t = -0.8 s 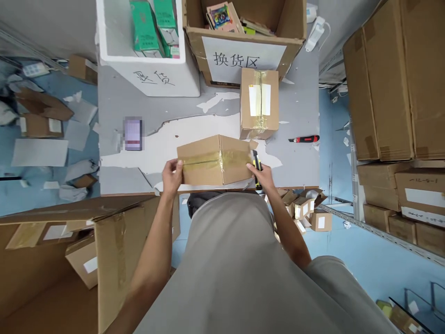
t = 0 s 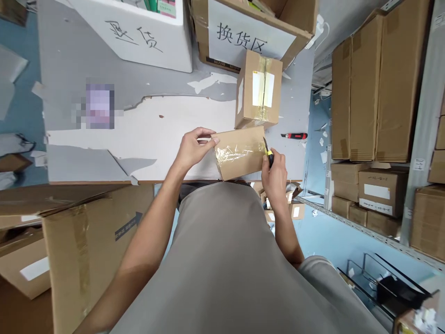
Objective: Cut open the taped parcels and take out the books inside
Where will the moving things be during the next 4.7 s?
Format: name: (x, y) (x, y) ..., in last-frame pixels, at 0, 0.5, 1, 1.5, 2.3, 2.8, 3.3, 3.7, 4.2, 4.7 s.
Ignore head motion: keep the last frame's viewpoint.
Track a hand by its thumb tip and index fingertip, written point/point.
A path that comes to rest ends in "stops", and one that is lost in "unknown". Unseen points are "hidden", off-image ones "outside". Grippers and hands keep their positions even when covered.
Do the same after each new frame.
long taped cardboard box: (240, 153) (241, 152) (240, 152) (240, 154) (225, 152) (214, 151) (215, 149) (217, 147) (215, 145) (211, 146)
yellow and black utility knife: (269, 155) (225, 163) (222, 164) (221, 169) (259, 162) (248, 157) (247, 158) (251, 161) (246, 157) (245, 155)
left hand: (219, 140)/(215, 135) (218, 141)/(216, 135) (218, 141)/(216, 137) (217, 143)/(217, 138) (212, 138)/(201, 126) (200, 135)/(191, 126) (203, 136)/(192, 119) (242, 151)/(246, 139) stops
right hand: (265, 157)/(267, 147) (222, 168)/(224, 155) (221, 169)/(225, 157) (224, 181)/(225, 168) (258, 163)/(256, 157) (248, 159)/(245, 152) (246, 162)/(244, 153) (251, 165)/(249, 153) (247, 163)/(245, 149) (245, 161)/(246, 149)

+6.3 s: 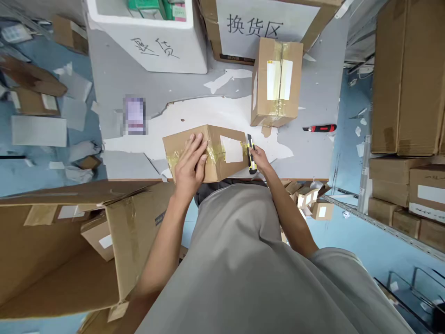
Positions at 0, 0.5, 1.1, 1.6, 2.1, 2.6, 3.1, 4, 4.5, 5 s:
long taped cardboard box: (209, 153) (252, 156) (251, 155) (247, 155) (250, 154) (251, 156) (236, 160) (223, 158) (256, 153) (250, 158)
yellow and black utility knife: (251, 155) (291, 150) (242, 161) (238, 159) (239, 158) (303, 156) (284, 163) (265, 167) (291, 147) (282, 149)
left hand: (205, 157)/(209, 140) (228, 164)/(223, 146) (230, 164)/(228, 150) (229, 164)/(228, 150) (229, 163)/(227, 149) (229, 162)/(226, 150) (215, 158)/(209, 151) (192, 153)/(186, 147) (233, 157)/(230, 152) (236, 148)/(232, 139)
right hand: (248, 144)/(248, 148) (289, 154)/(285, 154) (247, 164)/(240, 156) (246, 161)/(237, 156) (244, 160)/(237, 156) (290, 157)/(284, 156) (281, 165)/(269, 160) (257, 157)/(261, 166) (281, 149)/(284, 155) (279, 155)/(281, 145)

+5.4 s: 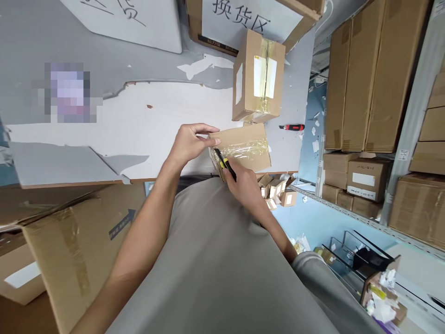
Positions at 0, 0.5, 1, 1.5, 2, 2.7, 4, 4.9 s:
long taped cardboard box: (242, 149) (239, 150) (240, 152) (244, 154) (245, 155) (245, 159) (218, 153) (219, 152)
yellow and black utility knife: (225, 163) (219, 161) (219, 169) (223, 172) (223, 175) (220, 182) (251, 157) (252, 157)
left hand: (223, 142)/(218, 132) (221, 143)/(219, 134) (222, 144)/(219, 135) (228, 148)/(220, 139) (231, 148)/(220, 139) (233, 149)/(224, 138) (207, 140)/(191, 128) (210, 137)/(192, 126)
right hand: (225, 169)/(220, 160) (222, 171)/(221, 160) (228, 183)/(224, 170) (234, 187)/(227, 175) (232, 188)/(224, 172) (231, 196)/(221, 179) (253, 163)/(250, 153) (255, 163)/(252, 154)

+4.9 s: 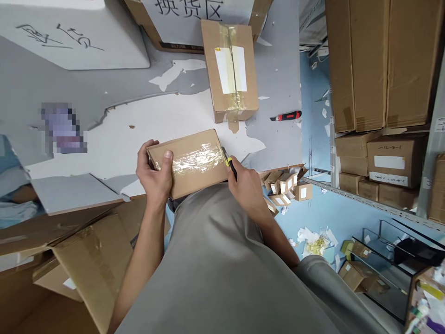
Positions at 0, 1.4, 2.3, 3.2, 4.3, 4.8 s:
long taped cardboard box: (191, 163) (194, 165) (194, 165) (191, 164) (203, 156) (204, 156)
yellow and black utility knife: (229, 162) (238, 177) (237, 175) (263, 169) (260, 162) (260, 162)
right hand: (231, 170)/(231, 158) (239, 190)/(234, 174) (238, 185)/(235, 170) (257, 162)/(254, 156) (245, 144)/(236, 148) (238, 146)/(239, 130)

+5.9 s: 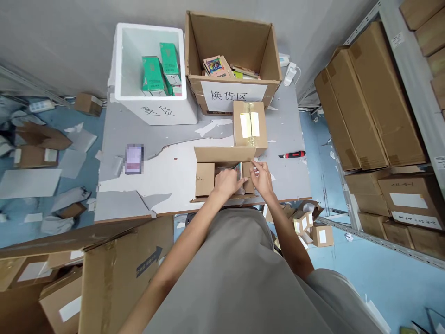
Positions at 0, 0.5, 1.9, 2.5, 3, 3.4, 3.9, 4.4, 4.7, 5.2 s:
long taped cardboard box: (224, 176) (226, 171) (191, 163) stops
turquoise children's book: (241, 174) (225, 175) (239, 159) (225, 177) (208, 162) (189, 169) (181, 161) (175, 173) (181, 170) (186, 164)
left hand: (244, 178)/(235, 179) (223, 176)/(221, 183) (240, 191)/(241, 181) (212, 182)/(218, 182) (201, 187)/(207, 174) (158, 170)/(165, 157) (147, 171)/(150, 161) (124, 178)/(119, 188) (122, 177)/(130, 184) (151, 165)/(155, 173)
right hand: (252, 169)/(249, 160) (238, 182)/(236, 170) (233, 177)/(232, 173) (235, 177)/(230, 174) (185, 186)/(197, 168) (185, 168)/(190, 163) (179, 165)/(185, 161) (177, 168)/(180, 167) (186, 173)/(199, 176) (190, 167)/(200, 178)

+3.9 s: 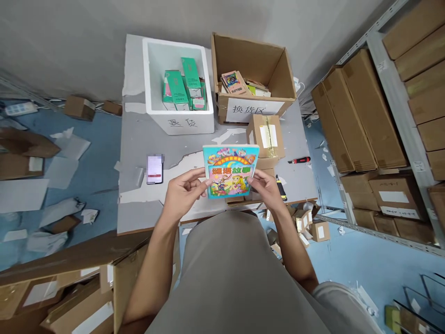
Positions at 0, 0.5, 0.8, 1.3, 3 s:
turquoise children's book: (230, 172) (230, 184) (236, 182) (237, 176) (206, 171)
left hand: (215, 183)/(210, 173) (200, 190)/(198, 199) (206, 190)/(208, 195) (219, 178)/(215, 184) (220, 169)/(224, 165)
right hand: (246, 178)/(240, 172) (249, 180)/(244, 179) (252, 183)/(254, 185) (256, 179)/(253, 187) (219, 196)/(212, 179)

